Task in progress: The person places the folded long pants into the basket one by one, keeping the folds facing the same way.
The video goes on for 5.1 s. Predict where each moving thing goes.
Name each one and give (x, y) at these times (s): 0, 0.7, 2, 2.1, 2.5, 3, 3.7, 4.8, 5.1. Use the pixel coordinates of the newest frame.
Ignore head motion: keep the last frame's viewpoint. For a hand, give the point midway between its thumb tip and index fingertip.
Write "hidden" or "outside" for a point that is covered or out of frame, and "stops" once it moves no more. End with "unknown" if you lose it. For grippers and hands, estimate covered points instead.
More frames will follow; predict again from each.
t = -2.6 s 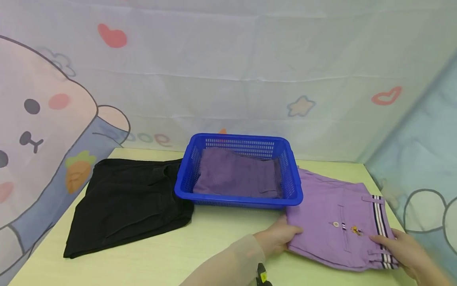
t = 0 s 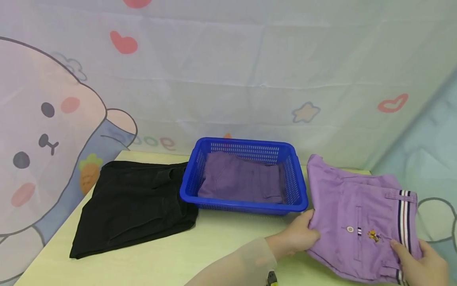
light purple folded pants with striped waistband: (357, 217) (358, 212) (351, 207) (351, 207) (350, 206) (348, 205) (345, 203) (339, 201) (338, 201)
left hand: (312, 217) (311, 215) (301, 208) (301, 208) (299, 209) (297, 209) (292, 205) (284, 204) (282, 205)
right hand: (389, 237) (384, 231) (383, 228) (382, 228) (380, 227) (378, 227) (376, 226) (368, 223) (367, 222)

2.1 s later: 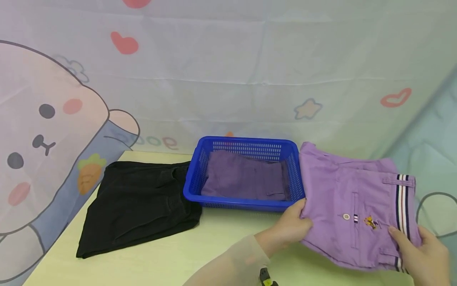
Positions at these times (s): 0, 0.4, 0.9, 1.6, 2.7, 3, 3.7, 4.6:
light purple folded pants with striped waistband: (354, 203) (353, 202) (351, 201) (349, 199) (342, 197) (342, 198) (337, 197) (333, 194)
left hand: (304, 205) (303, 206) (300, 206) (296, 202) (288, 201) (286, 202) (281, 201) (277, 200)
right hand: (386, 223) (384, 223) (382, 222) (380, 222) (372, 218) (371, 217) (367, 214) (365, 212)

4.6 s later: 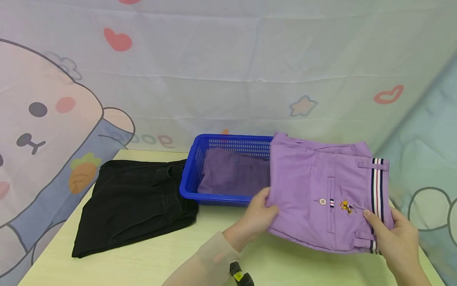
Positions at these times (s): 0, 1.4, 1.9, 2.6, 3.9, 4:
light purple folded pants with striped waistband: (327, 188) (318, 186) (315, 185) (310, 184) (303, 182) (303, 183)
left hand: (273, 195) (266, 192) (263, 192) (259, 191) (254, 189) (254, 189)
right hand: (357, 204) (347, 201) (344, 200) (340, 198) (333, 195) (333, 195)

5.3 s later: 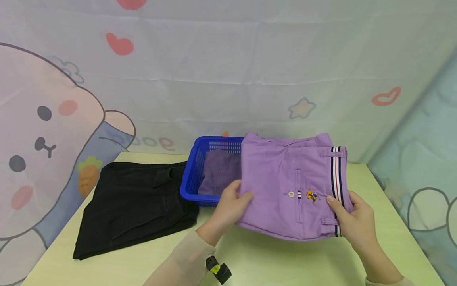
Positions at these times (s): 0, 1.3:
light purple folded pants with striped waistband: (293, 183) (278, 181)
left hand: (249, 185) (237, 183)
right hand: (322, 191) (309, 188)

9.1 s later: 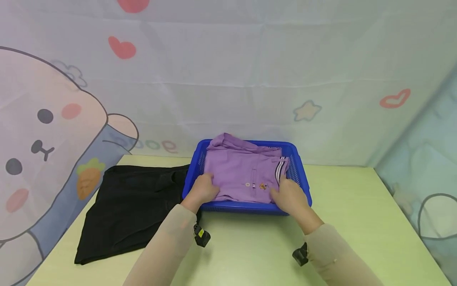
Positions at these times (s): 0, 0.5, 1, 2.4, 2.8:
right hand: (273, 177) (271, 179) (267, 188) (270, 184) (270, 180)

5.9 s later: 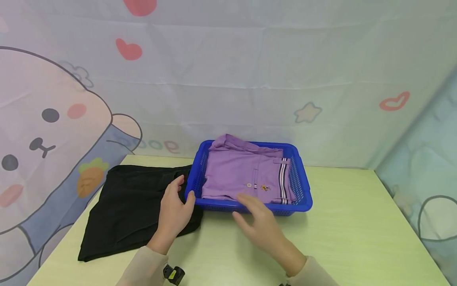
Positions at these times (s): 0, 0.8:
right hand: (234, 202) (224, 210)

